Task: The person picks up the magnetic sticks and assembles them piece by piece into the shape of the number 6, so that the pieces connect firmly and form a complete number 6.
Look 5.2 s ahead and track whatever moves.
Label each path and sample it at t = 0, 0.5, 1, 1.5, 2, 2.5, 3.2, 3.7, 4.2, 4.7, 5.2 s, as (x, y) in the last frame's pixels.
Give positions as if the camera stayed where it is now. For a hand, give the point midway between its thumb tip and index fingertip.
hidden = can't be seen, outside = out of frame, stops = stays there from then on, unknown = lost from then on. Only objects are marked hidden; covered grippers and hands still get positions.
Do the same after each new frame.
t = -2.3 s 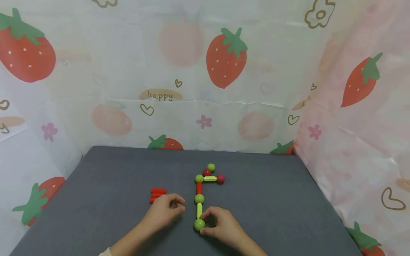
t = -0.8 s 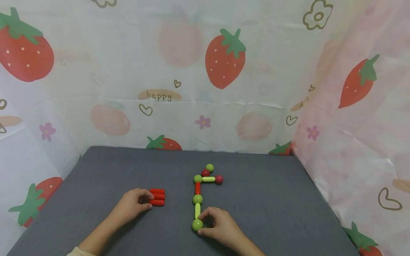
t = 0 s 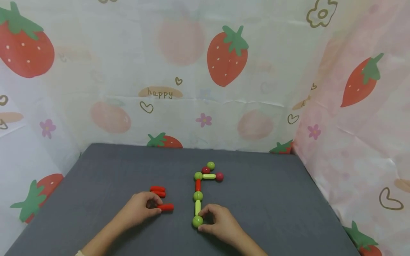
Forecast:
red magnetic stick: (166, 207) (180, 220) (191, 232) (196, 235) (198, 234) (198, 232) (199, 233) (202, 231) (210, 197) (210, 189) (209, 195)
left hand: (163, 203) (176, 214) (187, 224) (191, 228) (193, 227) (193, 226) (195, 216) stops
right hand: (196, 216) (196, 216) (196, 214) (196, 214) (197, 214) (199, 221) (199, 226) (202, 222) (209, 193) (209, 186) (208, 189)

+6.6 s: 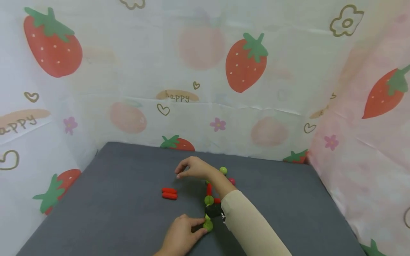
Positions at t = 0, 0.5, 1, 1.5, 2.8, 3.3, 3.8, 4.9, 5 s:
red magnetic stick: (169, 190) (169, 190) (169, 190) (169, 190) (202, 183) (219, 198) (224, 217) (223, 225) (223, 226)
right hand: (177, 173) (172, 183) (173, 186) (172, 185) (205, 181) (219, 194) (223, 212) (221, 219) (221, 219)

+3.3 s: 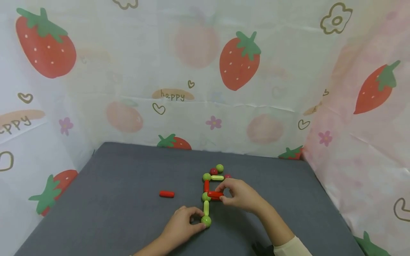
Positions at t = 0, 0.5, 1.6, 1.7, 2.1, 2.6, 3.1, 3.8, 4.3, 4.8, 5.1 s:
red magnetic stick: (215, 195) (221, 213) (219, 222) stops
left hand: (204, 215) (204, 214) (205, 214) (205, 214) (196, 203) (172, 185) (166, 189) stops
right hand: (215, 191) (219, 208) (218, 216) stops

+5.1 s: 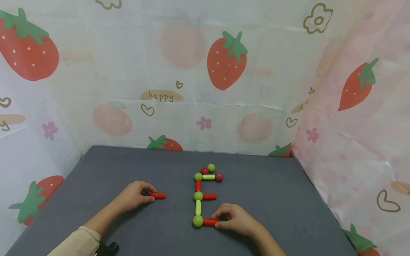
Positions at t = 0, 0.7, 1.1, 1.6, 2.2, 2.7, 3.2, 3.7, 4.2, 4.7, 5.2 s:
red magnetic stick: (158, 196) (173, 192) (192, 193) (208, 201) (211, 208) stops
left hand: (157, 192) (171, 190) (189, 190) (203, 196) (206, 201) (207, 201) (207, 191) (209, 188) (208, 192) stops
right hand: (210, 216) (210, 215) (210, 216) (210, 215) (211, 215) (211, 215) (211, 215) (211, 215) (211, 216) (211, 215) (215, 191)

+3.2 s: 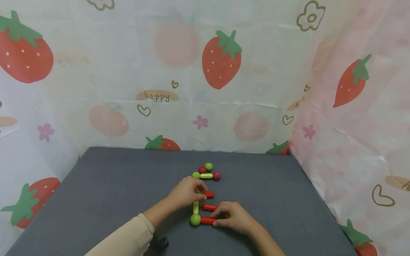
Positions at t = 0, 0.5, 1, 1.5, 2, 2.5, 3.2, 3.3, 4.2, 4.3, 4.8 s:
green magnetic ball: (209, 166) (209, 166) (209, 166) (209, 166) (209, 166) (209, 166) (208, 167) (208, 167) (214, 160) (215, 159) (218, 171)
right hand: (209, 214) (209, 214) (209, 214) (209, 214) (213, 190) (208, 157) (204, 162) (204, 162) (209, 157) (210, 157) (214, 168)

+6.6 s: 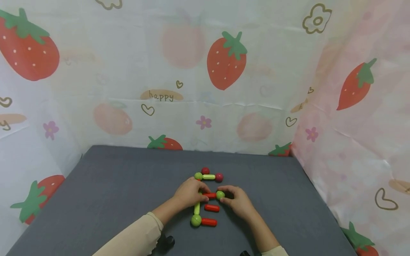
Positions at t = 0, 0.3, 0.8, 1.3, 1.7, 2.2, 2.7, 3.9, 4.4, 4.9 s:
red magnetic stick: (211, 208) (211, 208) (211, 208) (211, 208) (211, 208) (211, 207) (211, 209) (226, 204) (225, 205) (221, 206)
right hand: (215, 189) (216, 189) (216, 189) (215, 187) (210, 195) (208, 201) (209, 204) (223, 200) (222, 200) (219, 201)

